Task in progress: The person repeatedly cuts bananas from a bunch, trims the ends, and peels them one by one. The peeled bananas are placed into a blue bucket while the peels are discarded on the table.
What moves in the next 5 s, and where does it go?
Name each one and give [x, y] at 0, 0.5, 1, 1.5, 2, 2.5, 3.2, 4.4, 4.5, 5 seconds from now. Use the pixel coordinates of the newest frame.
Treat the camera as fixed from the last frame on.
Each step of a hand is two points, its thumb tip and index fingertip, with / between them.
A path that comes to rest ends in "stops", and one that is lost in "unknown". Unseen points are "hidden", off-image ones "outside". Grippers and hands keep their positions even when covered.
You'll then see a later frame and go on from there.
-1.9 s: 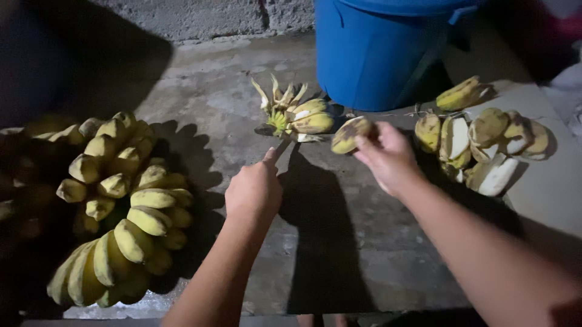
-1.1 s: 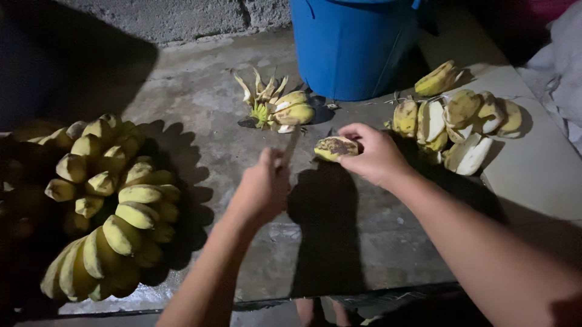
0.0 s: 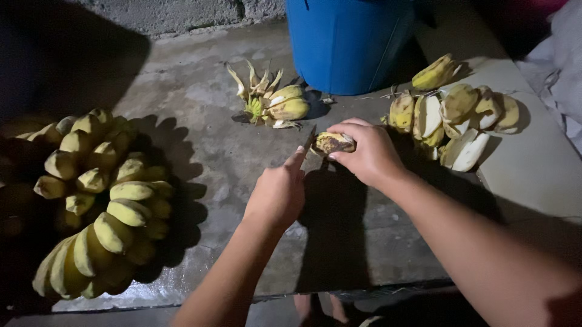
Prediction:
kitchen knife with dark handle: [305, 151] [307, 150] [280, 139] [311, 112] [335, 124] [418, 83] [330, 101] [319, 103] [318, 101] [320, 89]
short banana with dark blotches: [334, 144] [332, 144] [344, 126] [351, 116] [406, 113] [456, 104] [354, 85] [343, 84] [342, 84] [337, 86]
left hand: [300, 175]/[301, 150] [304, 175]/[304, 153] [296, 156]/[293, 165] [331, 117]/[334, 117] [322, 146]/[327, 136] [435, 115]/[417, 107] [330, 126]/[328, 101] [314, 137]/[312, 96] [314, 138]/[314, 85] [315, 134]/[313, 83]
right hand: [332, 155]/[330, 131] [332, 157]/[330, 132] [340, 139]/[344, 113] [347, 129]/[351, 100] [409, 116]/[411, 99] [469, 104]/[463, 94] [365, 81]/[344, 89] [357, 70]/[339, 72] [356, 71]/[339, 73] [343, 75]/[327, 75]

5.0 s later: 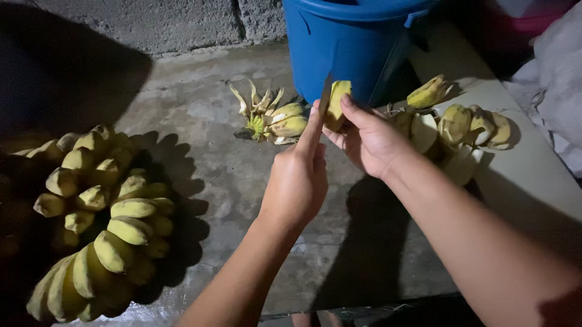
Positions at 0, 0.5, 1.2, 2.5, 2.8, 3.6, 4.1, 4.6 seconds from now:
kitchen knife with dark handle: [322, 109] [321, 102] [285, 108] [286, 122] [286, 121] [289, 124] [271, 125] [258, 131]
short banana with dark blotches: [337, 105] [333, 108] [324, 115] [316, 129] [317, 133] [316, 144] [300, 134] [306, 110]
left hand: [317, 152]/[315, 104] [318, 143]/[311, 96] [308, 114]/[298, 115] [299, 126]/[304, 128] [307, 129]/[305, 135] [311, 141]/[309, 142] [297, 140]/[292, 136] [280, 146]/[281, 146]
right hand: [343, 96]/[327, 94] [338, 101]/[323, 101] [336, 109]/[320, 102] [320, 140]/[307, 115] [328, 146]/[307, 119] [326, 156]/[312, 131] [307, 144]/[295, 125] [322, 101]/[306, 100]

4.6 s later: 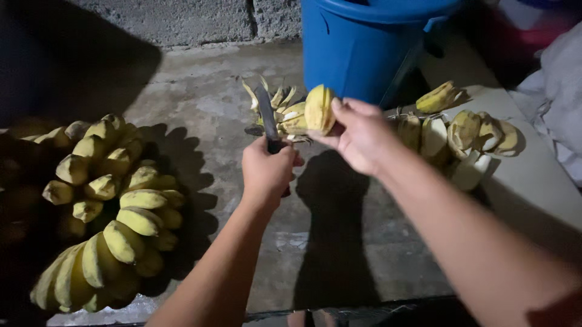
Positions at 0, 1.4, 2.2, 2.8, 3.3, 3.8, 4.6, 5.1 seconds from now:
kitchen knife with dark handle: [270, 127] [300, 118] [307, 118] [352, 97] [356, 105] [363, 113] [373, 119] [384, 110]
short banana with dark blotches: [319, 109] [335, 133] [351, 131] [385, 129] [383, 125] [379, 131] [394, 126] [412, 125]
left hand: [292, 143]/[292, 144] [317, 132]/[318, 130] [331, 126]/[329, 124] [381, 127]/[368, 122] [396, 137]/[371, 126] [388, 142]/[375, 135] [404, 142]/[396, 127] [423, 134]/[408, 124]
right hand: [336, 100]/[320, 99] [348, 121]/[341, 129] [361, 131]/[349, 121] [392, 128]/[391, 125] [391, 128]/[383, 125] [390, 136]/[385, 129] [396, 147]/[391, 130] [461, 115]/[458, 110]

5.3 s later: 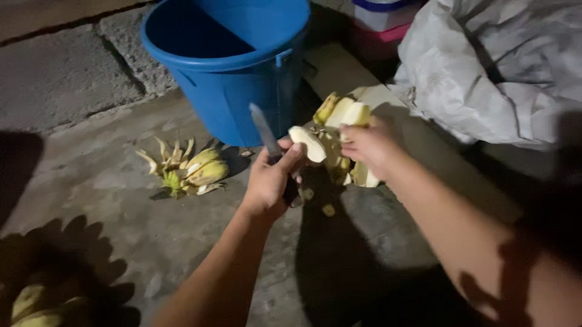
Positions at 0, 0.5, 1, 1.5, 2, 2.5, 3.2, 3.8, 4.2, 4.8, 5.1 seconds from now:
kitchen knife with dark handle: [271, 145] [294, 149] [287, 155] [247, 136] [176, 97] [177, 56] [187, 150] [224, 188] [198, 204] [160, 209] [151, 207]
short banana with dark blotches: [307, 144] [319, 142] [309, 145] [274, 116] [210, 73] [218, 41] hidden hidden hidden hidden hidden
short yellow banana with torn skin: [208, 173] [208, 173] [208, 173] [208, 173] [208, 173] [208, 173] [208, 173] [208, 173] [208, 173] [193, 174] [183, 178]
empty yellow banana peel: [348, 116] [339, 130] [337, 134] [307, 155] stops
left hand: [299, 146]/[297, 143] [322, 145]/[325, 149] [307, 155]/[315, 153] [273, 125]/[280, 125] [204, 71]/[220, 86] [185, 27]/[208, 49] [213, 144]/[218, 157] [245, 196]/[248, 193] [208, 217]/[193, 208] [156, 239]/[159, 216] [151, 245]/[148, 210]
right hand: [341, 128]/[345, 123] [337, 146]/[349, 120] [344, 130]/[342, 127] [322, 109]/[314, 115] [286, 75]/[274, 88] [279, 83]/[258, 90] [285, 131]/[284, 132] [297, 147]/[303, 158] [272, 155]/[272, 156] [197, 182]/[192, 163] [190, 187]/[171, 174]

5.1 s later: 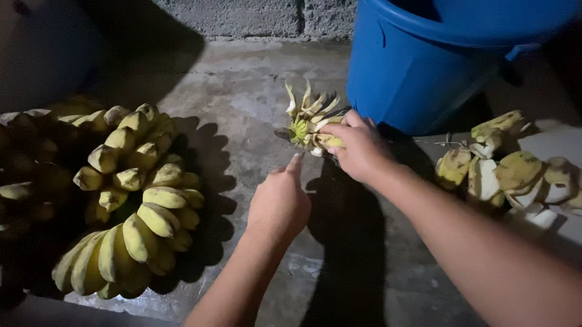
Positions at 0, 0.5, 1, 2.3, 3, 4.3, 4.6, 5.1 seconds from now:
kitchen knife with dark handle: [301, 156] [302, 157] [303, 153] [305, 158] [306, 154] [304, 150] [311, 152] [314, 156]
short yellow banana with torn skin: [333, 140] [328, 141] [329, 139] [332, 140] [323, 145] [338, 142] [344, 145] [360, 146]
banana crown with cut stems: [308, 121] [308, 121] [308, 121] [308, 121] [308, 121] [308, 121] [308, 121] [322, 123]
left hand: [291, 192]/[295, 157] [292, 189]/[297, 163] [302, 182]/[299, 173] [300, 180]/[301, 172] [308, 169]/[305, 174] [294, 175]/[300, 160] [298, 166]/[301, 161] [301, 170]/[304, 165]
right hand: [332, 151]/[322, 130] [335, 150]/[323, 135] [338, 148]/[323, 134] [334, 153]/[326, 136] [335, 146]/[326, 132] [346, 146]/[344, 127] [352, 146]/[352, 128] [368, 147]/[372, 131]

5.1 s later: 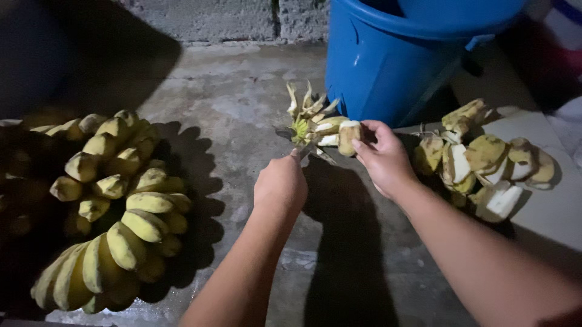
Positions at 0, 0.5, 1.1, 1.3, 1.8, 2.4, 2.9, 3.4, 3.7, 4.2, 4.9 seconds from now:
kitchen knife with dark handle: [304, 152] [288, 154] [337, 158] [343, 153] [348, 153] [367, 160] [311, 153] [307, 182] [319, 191] [324, 182] [325, 179]
short yellow banana with torn skin: [349, 137] [373, 139] [373, 151] [377, 155] [391, 166] [434, 188] [403, 180] [353, 174] stops
banana crown with cut stems: [310, 121] [335, 122] [339, 132] [347, 130] [355, 133] [368, 140] [306, 126] [292, 123] stops
left hand: [292, 166]/[294, 162] [281, 157]/[279, 174] [328, 184]/[340, 161] [334, 170]/[344, 143] [335, 171]/[347, 136] [354, 185]/[371, 149] [307, 178]/[307, 142] [301, 206]/[295, 182] [318, 208]/[313, 186] [318, 211]/[317, 186] [318, 215]/[319, 183]
right hand: [355, 141]/[358, 127] [378, 139]/[376, 125] [363, 156]/[372, 139] [373, 164]/[376, 145] [383, 174]/[392, 157] [429, 196]/[439, 170] [402, 192]/[404, 170] [356, 185]/[354, 161] [349, 184]/[349, 161] stops

